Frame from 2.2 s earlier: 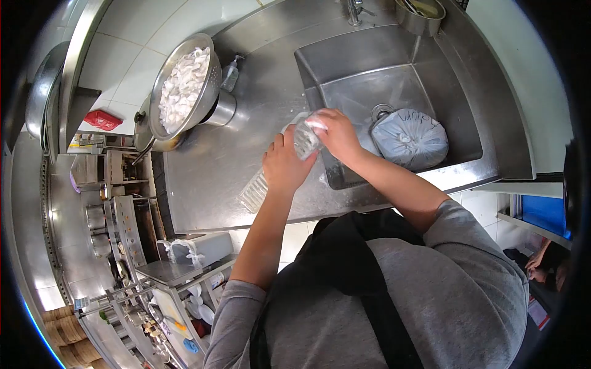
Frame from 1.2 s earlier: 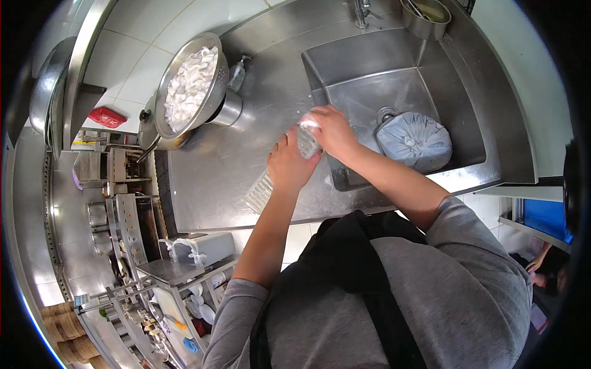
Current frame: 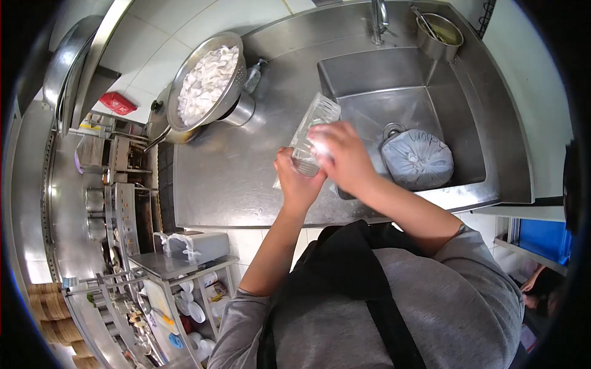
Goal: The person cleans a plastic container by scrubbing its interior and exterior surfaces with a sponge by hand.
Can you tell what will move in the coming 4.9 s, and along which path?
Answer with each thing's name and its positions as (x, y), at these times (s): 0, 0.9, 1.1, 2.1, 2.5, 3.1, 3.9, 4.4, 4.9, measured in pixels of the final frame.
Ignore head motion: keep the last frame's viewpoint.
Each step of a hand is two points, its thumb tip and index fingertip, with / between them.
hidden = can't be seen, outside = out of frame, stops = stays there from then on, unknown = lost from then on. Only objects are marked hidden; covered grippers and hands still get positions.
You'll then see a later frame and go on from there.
clear ribbed plastic container: (311, 137) (270, 162) (265, 162) (266, 156) (264, 158) (265, 157) (265, 154) stops
soapy scouring sponge: (319, 146) (280, 128) (271, 132) (270, 172) (278, 142) (281, 161) (278, 152) (282, 143) (268, 176)
left hand: (325, 164)/(295, 151) (283, 184)/(243, 176) (275, 186)/(243, 165) (274, 181)/(245, 163) stops
right hand: (321, 154)/(313, 140) (292, 137)/(274, 125) (280, 142)/(268, 129) (283, 174)/(266, 172) (288, 161)/(271, 156) (294, 165)/(269, 159) (293, 166)/(270, 154) (293, 164)/(272, 153) (283, 180)/(260, 174)

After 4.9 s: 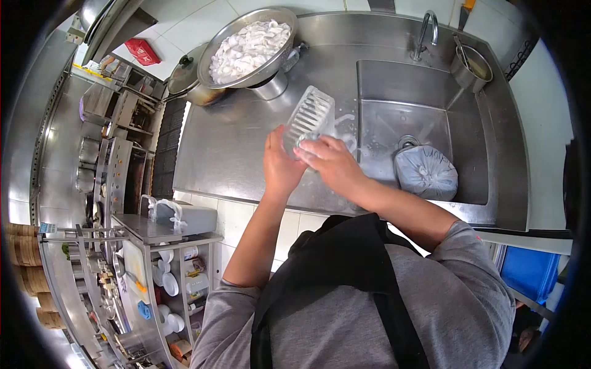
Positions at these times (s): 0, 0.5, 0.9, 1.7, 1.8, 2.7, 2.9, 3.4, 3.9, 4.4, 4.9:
clear ribbed plastic container: (309, 123) (305, 125) (301, 126) (300, 124) (304, 120) (313, 133) stops
soapy scouring sponge: (307, 146) (313, 112) (302, 104) (300, 120) (289, 151) (346, 136) (342, 125) (341, 133) (334, 116) (344, 141) (344, 119)
left hand: (309, 150)/(284, 127) (310, 150)/(283, 127) (310, 151)/(282, 130) (314, 151)/(282, 141) (312, 153)/(280, 142) (335, 142)/(321, 110) stops
right hand: (320, 154)/(301, 142) (321, 125)/(309, 113) (310, 124)/(298, 113) (309, 135)/(296, 123) (302, 160)/(286, 153) (345, 139)/(340, 123) (345, 129)/(338, 116) (345, 136)/(338, 123) (344, 121)/(331, 108) (349, 144)/(337, 131) (347, 130)/(336, 115)

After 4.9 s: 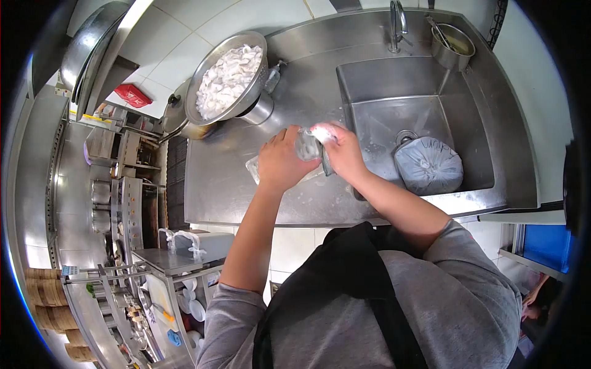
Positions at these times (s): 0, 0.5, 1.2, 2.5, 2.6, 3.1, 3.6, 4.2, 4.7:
clear ribbed plastic container: (295, 155) (297, 154) (339, 146) (327, 151) (328, 151) (323, 151) (317, 152) stops
soapy scouring sponge: (323, 137) (329, 161) (321, 165) (312, 179) (311, 181) (320, 168) (331, 135) (331, 114) (324, 144)
left hand: (316, 159)/(299, 131) (316, 160)/(299, 130) (323, 178)/(301, 157) (323, 199)/(304, 184) (322, 198)/(302, 177) (321, 196)/(302, 172) (318, 193)/(299, 170) stops
right hand: (328, 146)/(314, 134) (331, 164)/(320, 154) (325, 167)/(316, 157) (317, 189)/(314, 185) (315, 192)/(311, 189) (325, 177)/(316, 173) (336, 143)/(324, 136) (334, 118)/(325, 113) (332, 152)/(316, 143)

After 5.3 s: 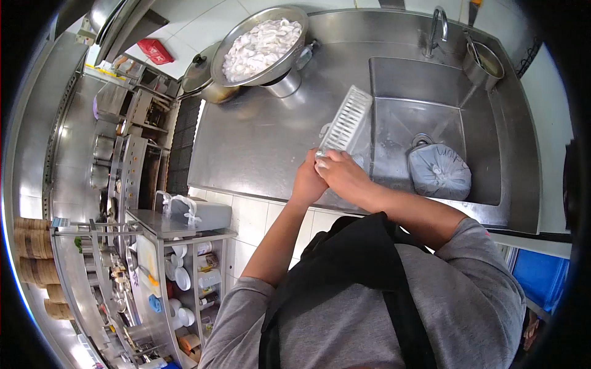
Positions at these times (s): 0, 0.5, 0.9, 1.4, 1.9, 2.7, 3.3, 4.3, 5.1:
clear ribbed plastic container: (347, 125) (345, 126) (340, 133) (341, 134) (373, 118) (356, 146) (355, 154) (372, 146) (360, 128)
soapy scouring sponge: (322, 159) (327, 161) (353, 121) (381, 118) (401, 116) (386, 162) (387, 166) (382, 170) (384, 104)
left hand: (335, 174)/(322, 150) (333, 176)/(319, 153) (333, 176)/(320, 151) (329, 173)/(306, 134) (380, 130)/(364, 104) (370, 160)/(354, 120) (372, 169)/(367, 128) (369, 174)/(351, 137) (362, 162)/(340, 127)
right hand: (321, 174)/(321, 169) (329, 170)/(326, 164) (351, 130)/(346, 119) (388, 103)/(385, 95) (398, 115)/(399, 103) (386, 167)/(377, 153) (391, 167)/(378, 155) (388, 172)/(373, 158) (381, 124)/(372, 108)

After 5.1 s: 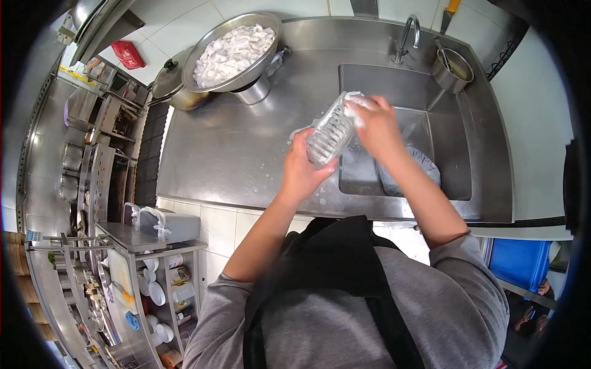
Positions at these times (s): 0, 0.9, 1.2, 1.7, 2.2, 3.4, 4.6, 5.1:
clear ribbed plastic container: (331, 132) (334, 122) (330, 128) (330, 125) (328, 124) (318, 137) (305, 137) (305, 136)
soapy scouring sponge: (356, 108) (321, 150) (352, 109) (338, 135) (333, 141) (353, 125) (334, 116) (340, 136)
left hand: (334, 165)/(312, 132) (332, 157)/(308, 130) (332, 157)/(308, 131) (332, 158)/(308, 130) (328, 154)/(303, 129) (302, 162)/(285, 126) (328, 144)/(313, 111) (327, 143)/(314, 109)
right hand: (353, 128)/(344, 112) (328, 167)/(315, 147) (349, 130)/(340, 112) (342, 148)/(333, 127) (339, 157)/(325, 138) (347, 115)/(335, 111) (336, 127)/(324, 113) (343, 141)/(331, 129)

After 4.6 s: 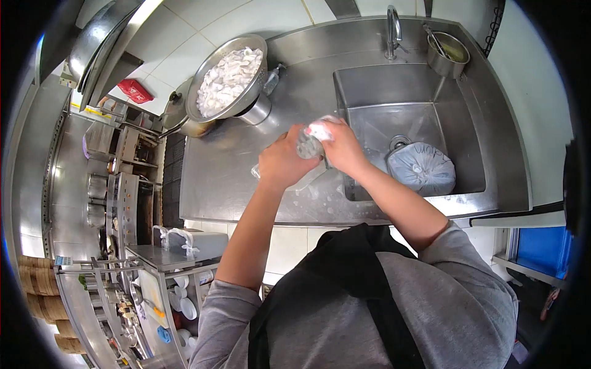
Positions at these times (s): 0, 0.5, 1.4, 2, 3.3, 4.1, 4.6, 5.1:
clear ribbed plastic container: (295, 155) (296, 154) (296, 152) (309, 141) (311, 169) (306, 170) stops
soapy scouring sponge: (320, 130) (328, 149) (320, 125) (349, 125) (323, 135) (310, 161) (312, 145) (311, 144)
left hand: (318, 159)/(300, 128) (317, 158)/(301, 126) (317, 156)/(298, 125) (310, 161)/(287, 141) (299, 178)/(276, 170) (313, 193)/(276, 167) (312, 193)/(277, 168) (310, 189)/(277, 167)
right hand: (325, 140)/(310, 129) (332, 153)/(317, 145) (320, 134)/(308, 125) (343, 133)/(337, 121) (327, 149)/(317, 140) (314, 170)/(307, 160) (316, 154)/(310, 144) (314, 150)/(309, 137)

